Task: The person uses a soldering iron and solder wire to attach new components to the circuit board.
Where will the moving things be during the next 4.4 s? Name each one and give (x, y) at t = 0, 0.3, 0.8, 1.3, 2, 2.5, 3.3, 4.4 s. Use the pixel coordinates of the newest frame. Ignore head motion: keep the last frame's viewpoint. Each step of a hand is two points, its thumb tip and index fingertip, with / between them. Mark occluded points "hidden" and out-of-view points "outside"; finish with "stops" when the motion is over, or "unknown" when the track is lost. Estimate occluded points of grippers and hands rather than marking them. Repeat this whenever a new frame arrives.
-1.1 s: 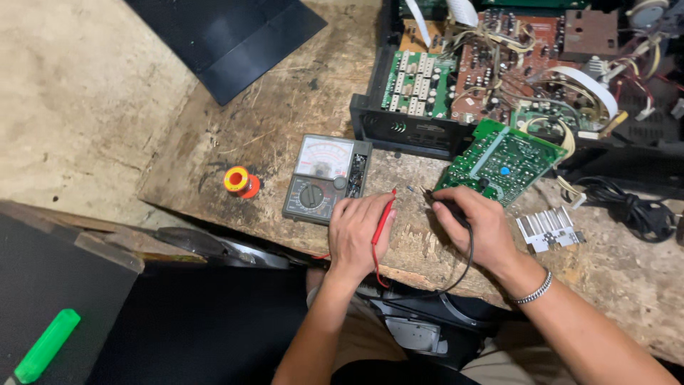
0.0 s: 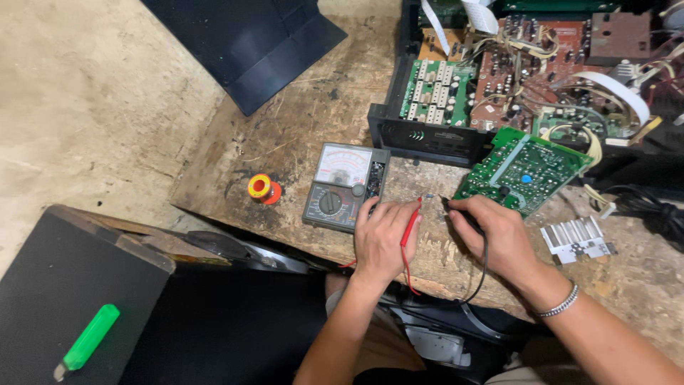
red multimeter probe: (410, 225) (409, 226) (401, 237) (444, 360) hidden hidden hidden hidden
black multimeter probe: (466, 217) (460, 219) (438, 247) (451, 275) stops
green and tan power supply circuit board: (522, 174) (522, 174) (522, 174) (522, 174) (533, 175) (453, 129) (449, 139) (445, 137)
left hand: (421, 217)/(420, 205) (419, 218)/(418, 206) (414, 228)/(413, 213) (446, 348)/(457, 339) (577, 212)/(494, 149) (413, 136)/(487, 91) (412, 152)/(480, 103) (403, 139)/(481, 106)
right hand: (451, 215)/(447, 208) (450, 216)/(446, 209) (450, 234)/(431, 218) (437, 209)/(446, 212) outside (587, 167)/(592, 164) (530, 186)/(537, 176) (475, 204)/(460, 177)

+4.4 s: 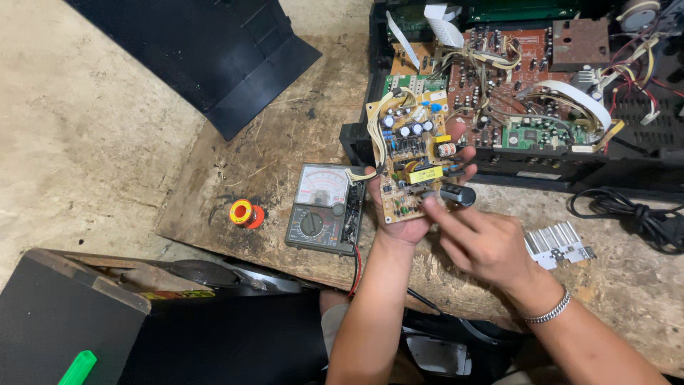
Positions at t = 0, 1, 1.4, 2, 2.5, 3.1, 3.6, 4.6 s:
small blue resistor: hidden hidden hidden hidden (489, 208) (520, 174) (506, 176) (505, 181)
right hand: (444, 224)/(424, 200) (448, 225)/(437, 213) (447, 232)/(445, 224) (456, 220)/(454, 216) (500, 212)/(505, 207) (514, 182)/(525, 160) (494, 196)/(508, 160) (495, 200)/(509, 168)

